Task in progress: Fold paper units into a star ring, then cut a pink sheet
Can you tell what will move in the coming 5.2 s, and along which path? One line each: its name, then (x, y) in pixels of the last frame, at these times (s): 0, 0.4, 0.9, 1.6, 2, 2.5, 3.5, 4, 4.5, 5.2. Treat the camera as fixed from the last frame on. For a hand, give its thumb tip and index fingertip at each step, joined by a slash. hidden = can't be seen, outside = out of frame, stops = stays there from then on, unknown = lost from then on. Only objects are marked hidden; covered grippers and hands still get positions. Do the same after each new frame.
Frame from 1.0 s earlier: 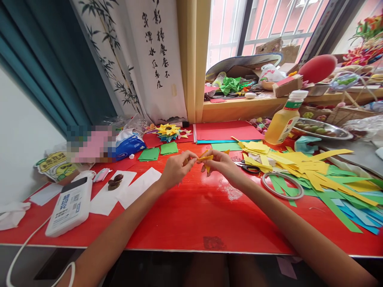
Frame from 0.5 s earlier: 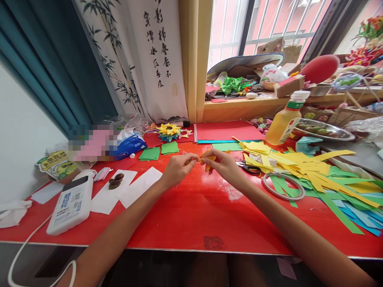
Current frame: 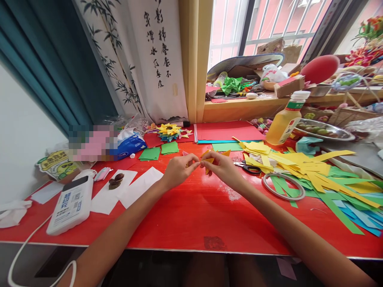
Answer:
yellow folded paper unit: (207, 162) (210, 160) (207, 162) (201, 157) stops
pink and yellow joined paper units: hidden hidden (197, 169) (194, 156) (195, 158) (195, 159) stops
left hand: (199, 163)/(199, 165) (194, 163)/(194, 149) (197, 164)/(199, 160) (197, 157)/(196, 157) (198, 159)/(198, 158) stops
right hand: (203, 162)/(203, 164) (206, 159)/(205, 161) (205, 160)/(203, 163) (208, 158)/(203, 158) (211, 159)/(204, 158) stops

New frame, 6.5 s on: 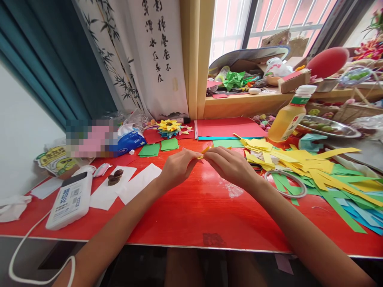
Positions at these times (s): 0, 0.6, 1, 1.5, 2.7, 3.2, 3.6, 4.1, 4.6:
pink and yellow joined paper units: (198, 157) (198, 162) (198, 163) (199, 165) (198, 165) (198, 166) (198, 166) (197, 167) (198, 169)
right hand: (210, 161)/(203, 158) (210, 152)/(207, 149) (211, 149)/(207, 152) (210, 152)/(208, 154) (210, 153)/(209, 155) (209, 156)/(210, 157) (207, 156)/(208, 154) (210, 154)/(209, 153) (208, 156)/(208, 156)

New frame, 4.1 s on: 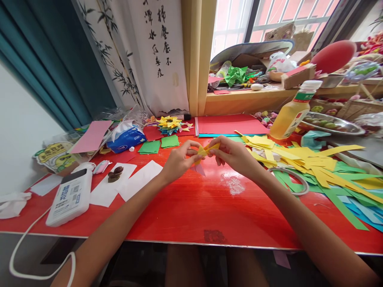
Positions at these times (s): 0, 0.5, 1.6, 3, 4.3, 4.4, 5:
yellow folded paper unit: (209, 149) (209, 153) (203, 161) (203, 158) (199, 159) (199, 159) (180, 141)
pink and yellow joined paper units: (199, 164) (199, 166) (193, 174) (192, 171) (193, 172) (194, 172) (178, 156)
left hand: (204, 155)/(201, 149) (204, 157)/(202, 153) (202, 160)/(199, 162) (201, 159)/(198, 161) (201, 158)/(200, 161) (202, 159)/(201, 162) (178, 143)/(177, 145)
right hand: (212, 151)/(210, 150) (210, 153)/(210, 153) (203, 162)/(204, 168) (203, 160)/(205, 167) (204, 157)/(208, 171) (203, 159)/(208, 171) (185, 151)/(186, 149)

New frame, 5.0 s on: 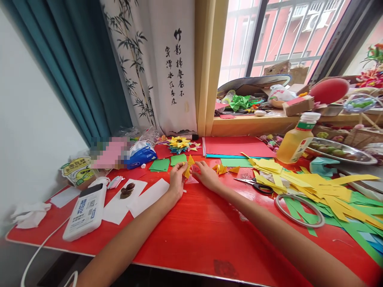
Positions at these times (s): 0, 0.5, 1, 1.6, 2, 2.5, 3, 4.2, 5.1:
yellow folded paper unit: (190, 162) (201, 171) (209, 177) (208, 174) (209, 177) (209, 176) (210, 177) (211, 178) (210, 183)
pink and yellow joined paper units: (188, 175) (202, 188) (209, 198) (217, 185) (217, 186) (215, 187) (214, 187) (215, 189) (218, 190)
pink folded paper unit: (195, 168) (213, 181) (221, 181) (226, 178) (227, 179) (226, 180) (226, 180) (226, 181) (220, 184)
left hand: (188, 164)/(187, 165) (204, 174)/(202, 172) (213, 181)/(211, 181) (212, 177)/(212, 176) (214, 178)/(214, 178) (212, 178)/(213, 178) (212, 179)/(213, 178) (213, 182)/(215, 179) (212, 184)/(216, 182)
right hand: (194, 171)/(194, 168) (217, 180)/(217, 182) (220, 180)/(218, 179) (226, 180)/(219, 178) (227, 181)/(219, 180) (228, 181)/(219, 179) (227, 182)/(219, 179) (229, 181)/(219, 180) (229, 185)/(219, 184)

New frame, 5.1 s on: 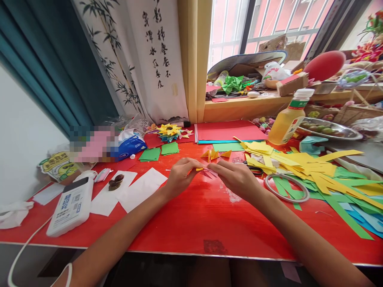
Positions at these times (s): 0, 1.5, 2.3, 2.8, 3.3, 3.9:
pink and yellow joined paper units: (207, 175) (209, 180) (205, 177) (202, 184) (203, 193) (202, 190)
left hand: (201, 169)/(205, 167) (204, 170)/(206, 169) (204, 171)/(205, 168) (206, 170)/(207, 164) (208, 174)/(208, 172) (205, 169)/(204, 171)
right hand: (218, 169)/(209, 169) (219, 174)/(208, 172) (217, 168)/(210, 168) (213, 167)/(214, 175) (209, 169)/(215, 182) (218, 161)/(216, 154)

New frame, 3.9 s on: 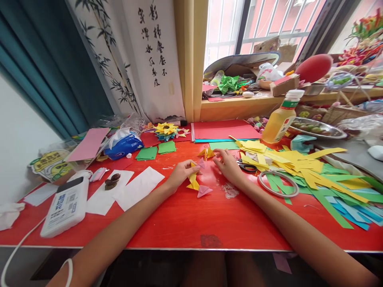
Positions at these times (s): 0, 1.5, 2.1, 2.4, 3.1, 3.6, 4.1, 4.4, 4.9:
yellow folded paper unit: (193, 166) (191, 179) (187, 188) (187, 188) (178, 188) (165, 192) (165, 192) (159, 190) (192, 169)
pink and yellow joined paper units: (198, 187) (201, 194) (201, 199) (201, 199) (177, 204) (149, 209) (149, 209) (155, 204) (203, 178)
pink folded paper unit: (200, 163) hidden (191, 180) (191, 180) (190, 183) (175, 192) (171, 192) (176, 185) (193, 159)
yellow folded paper unit: (209, 153) (201, 162) (200, 163) (199, 171) (202, 162) (203, 164) (202, 164) (201, 162) (211, 158)
left hand: (202, 166)/(200, 169) (204, 169)/(201, 167) (199, 167)/(198, 164) (199, 167)/(199, 167) (190, 182)/(187, 179) (189, 189)/(186, 185) (169, 198)/(174, 191) (175, 192)/(175, 187) (196, 163)/(197, 162)
right hand: (214, 159)/(212, 153) (205, 170)/(204, 168) (205, 163)/(201, 166) (201, 169)/(196, 162) (206, 161)/(203, 163) (205, 163)/(203, 168) (205, 163)/(203, 168) (206, 161)/(203, 166) (213, 159)/(210, 158)

